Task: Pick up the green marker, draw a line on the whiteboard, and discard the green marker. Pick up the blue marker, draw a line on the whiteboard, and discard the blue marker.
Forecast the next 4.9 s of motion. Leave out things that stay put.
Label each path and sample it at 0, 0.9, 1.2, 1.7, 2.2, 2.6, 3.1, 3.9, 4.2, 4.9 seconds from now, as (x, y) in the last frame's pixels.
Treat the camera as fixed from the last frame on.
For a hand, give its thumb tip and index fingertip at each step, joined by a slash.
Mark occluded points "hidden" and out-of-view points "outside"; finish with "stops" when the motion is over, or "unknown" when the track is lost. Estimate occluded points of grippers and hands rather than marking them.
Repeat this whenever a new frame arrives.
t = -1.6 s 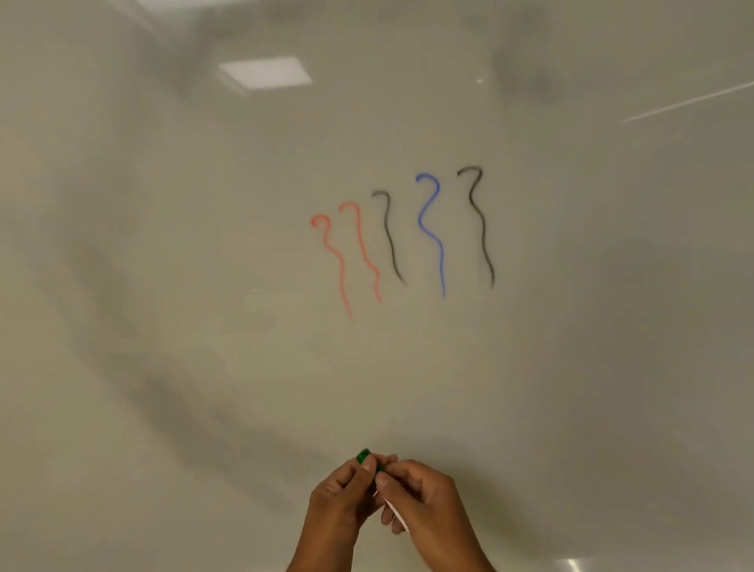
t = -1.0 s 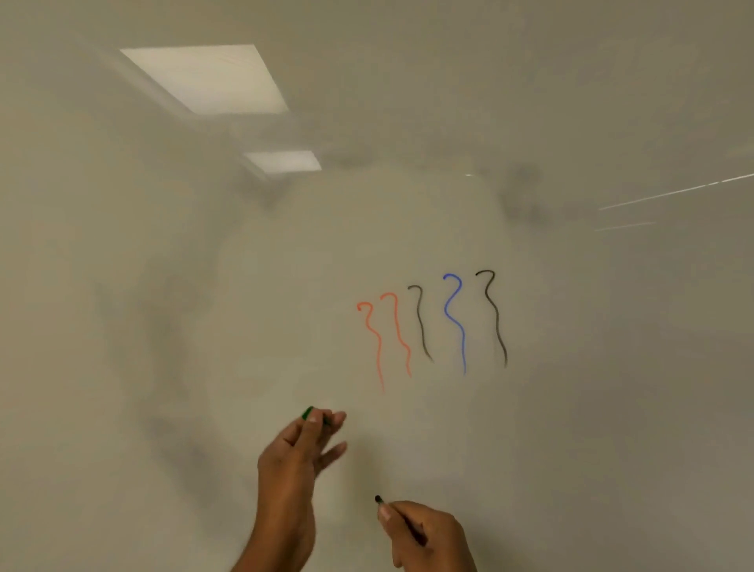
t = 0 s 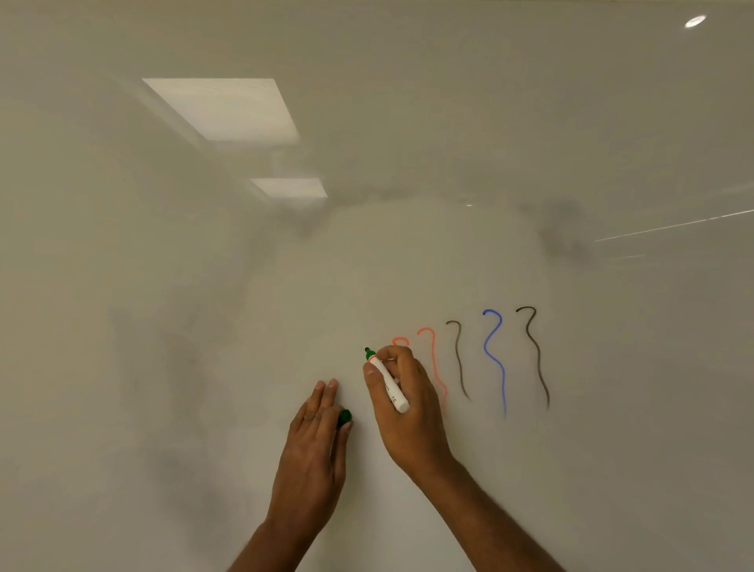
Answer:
green marker with white barrel: (388, 381) (516, 506) (576, 539) outside outside outside outside hidden hidden hidden
green marker cap: (344, 418) (408, 439) (494, 480) outside outside outside outside hidden hidden hidden
left hand: (346, 426)/(334, 385) (412, 436)/(420, 424) (493, 478)/(491, 453) outside/(573, 553) outside outside outside outside outside outside
right hand: (370, 367)/(373, 364) (486, 505)/(485, 486) (597, 540)/(560, 522) outside outside outside outside outside outside outside

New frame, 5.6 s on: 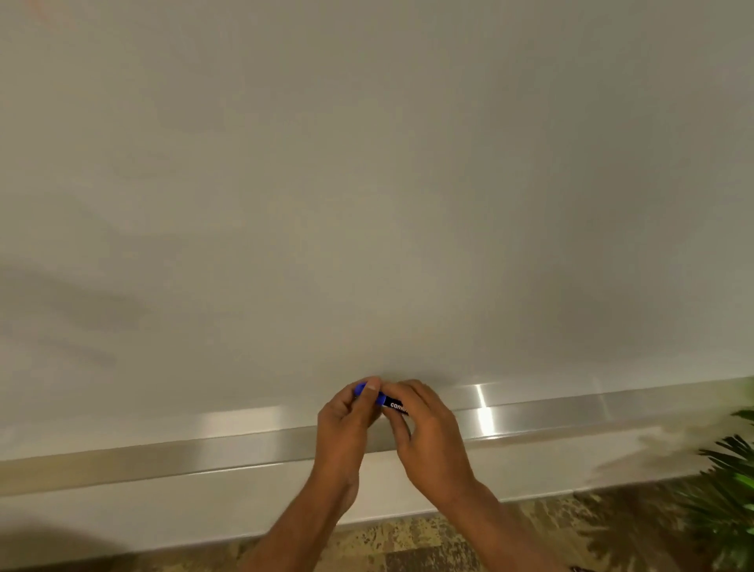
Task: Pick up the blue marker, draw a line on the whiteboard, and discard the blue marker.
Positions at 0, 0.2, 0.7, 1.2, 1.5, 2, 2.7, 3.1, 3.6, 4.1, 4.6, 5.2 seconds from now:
blue marker with black and white barrel: (392, 403) (382, 392) (375, 356) (220, 338) (22, 290) (40, 256) outside outside (128, 130) (15, 162) (69, 227) outside
blue marker cap: (368, 393) (349, 368) (326, 332) (98, 285) outside outside outside outside outside outside outside outside
left hand: (376, 386)/(386, 383) (361, 364)/(378, 370) (350, 347)/(392, 360) (34, 314)/(143, 357) outside outside outside outside outside outside outside outside
right hand: (388, 408)/(379, 387) (369, 392)/(362, 379) (351, 377)/(320, 418) unknown

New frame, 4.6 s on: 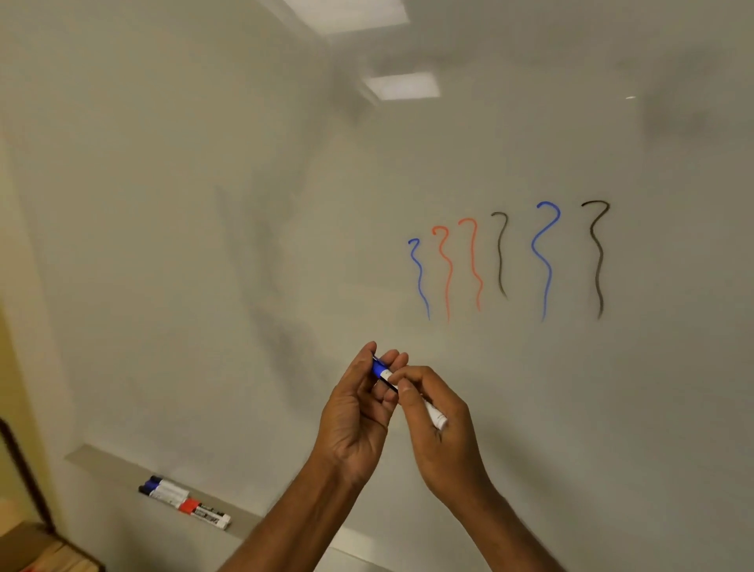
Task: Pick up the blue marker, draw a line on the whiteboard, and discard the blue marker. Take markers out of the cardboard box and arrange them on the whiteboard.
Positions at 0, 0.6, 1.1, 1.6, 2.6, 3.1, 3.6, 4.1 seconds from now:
blue marker with black and white barrel: (409, 395) (298, 485) (249, 496) (239, 508) (240, 517) (219, 505) stops
blue marker cap: (378, 368) (268, 468) (224, 480) (212, 499) (216, 505) (195, 492) stops
left hand: (376, 355)/(386, 349) (238, 456)/(252, 448) (145, 482)/(152, 471) (149, 508)/(154, 486) (146, 522)/(151, 505) (129, 505)/(121, 486) (19, 527)/outside outside
right hand: (402, 385)/(389, 380) (269, 492)/(274, 477) (216, 489)/(219, 485) (201, 501)/(211, 491) (199, 537)/(210, 504) (169, 508)/(173, 485) (71, 506)/(79, 491) outside

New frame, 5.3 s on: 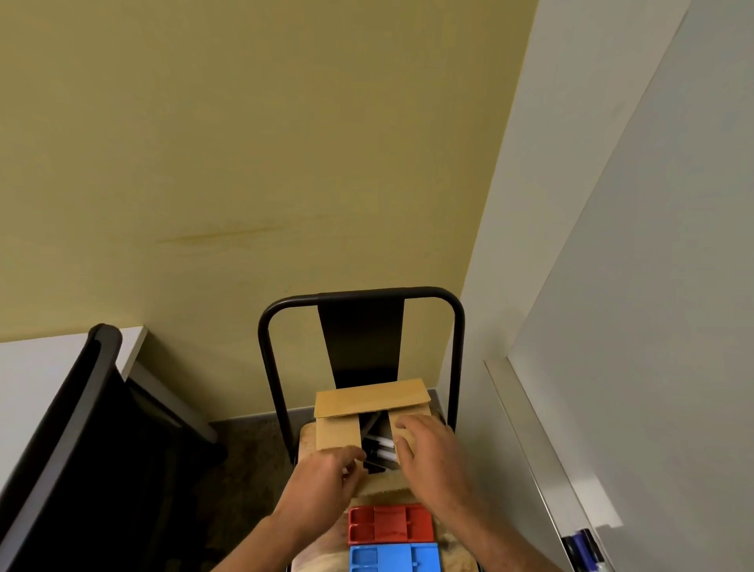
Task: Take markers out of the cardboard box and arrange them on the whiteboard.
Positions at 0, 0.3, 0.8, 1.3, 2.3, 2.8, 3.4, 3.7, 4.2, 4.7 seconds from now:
bunch of green, black and blue markers: (379, 446) (379, 446) (379, 446) (379, 446) (379, 446) (363, 439) (360, 434) (369, 438) (367, 444) (370, 444)
left hand: (368, 464)/(373, 443) (367, 451)/(365, 408) (368, 425)/(347, 386) (320, 422)/(337, 388) (317, 415)/(326, 377) (322, 422)/(326, 382) (324, 424)/(328, 383) (327, 426)/(331, 385) stops
right hand: (397, 433)/(393, 413) (384, 444)/(381, 425) (375, 413)/(383, 378) (401, 407)/(391, 369) (447, 422)/(434, 411) (379, 432)/(357, 417) (371, 439)/(361, 428) (392, 443)/(386, 432) (372, 462)/(379, 435) (374, 461)/(380, 449)

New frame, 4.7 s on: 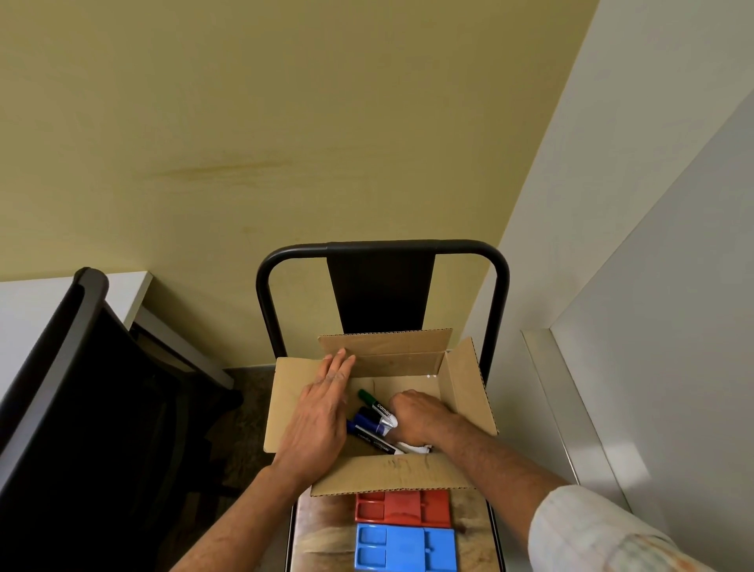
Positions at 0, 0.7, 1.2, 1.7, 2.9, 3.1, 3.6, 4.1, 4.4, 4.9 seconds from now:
bunch of green, black and blue markers: (384, 421) (381, 424) (383, 425) (386, 393) outside outside outside outside outside outside
left hand: (342, 398)/(347, 355) (344, 398)/(348, 356) (349, 397)/(354, 357) (361, 357)/(372, 364) (498, 544)/(486, 550) outside outside outside outside outside
right hand: (388, 435)/(395, 423) (388, 435)/(398, 427) (398, 432)/(397, 423) (383, 402)/(383, 401) outside outside outside outside outside outside

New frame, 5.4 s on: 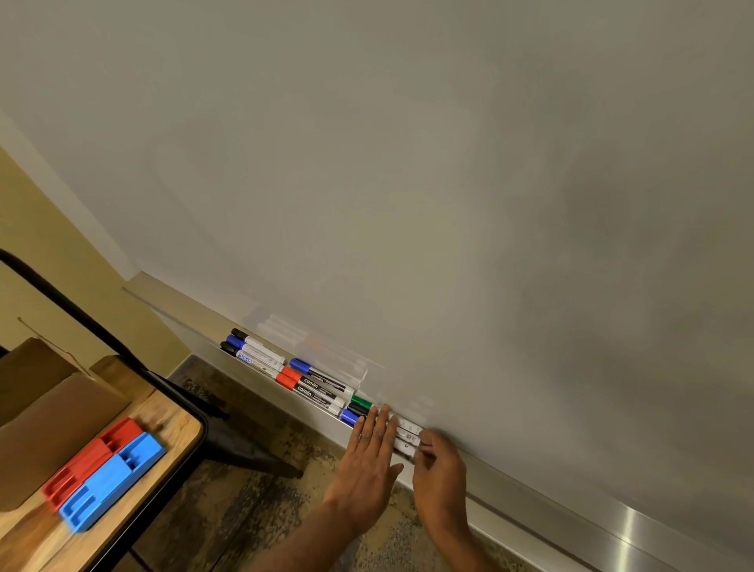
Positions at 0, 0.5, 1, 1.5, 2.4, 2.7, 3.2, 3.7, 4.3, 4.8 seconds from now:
cardboard box: (49, 419) (49, 419) (49, 419) (33, 425) (91, 428) (82, 424) (65, 406) stops
blue marker with black barrel: hidden hidden hidden hidden (8, 458) outside (81, 422) (453, 489) (468, 479) (454, 481)
left hand: (398, 467)/(386, 424) (393, 456)/(380, 412) (223, 435)/(209, 396) outside outside outside (100, 434)/(106, 410) (436, 533)/(448, 483) (460, 535)/(459, 483) (449, 523)/(448, 472)
right hand: (414, 452)/(412, 434) (392, 454)/(394, 433) (267, 445)/(273, 421) outside (36, 451)/(35, 440) outside (115, 419)/(108, 406) (464, 502)/(457, 490) (470, 492)/(469, 476) (449, 508)/(455, 487)

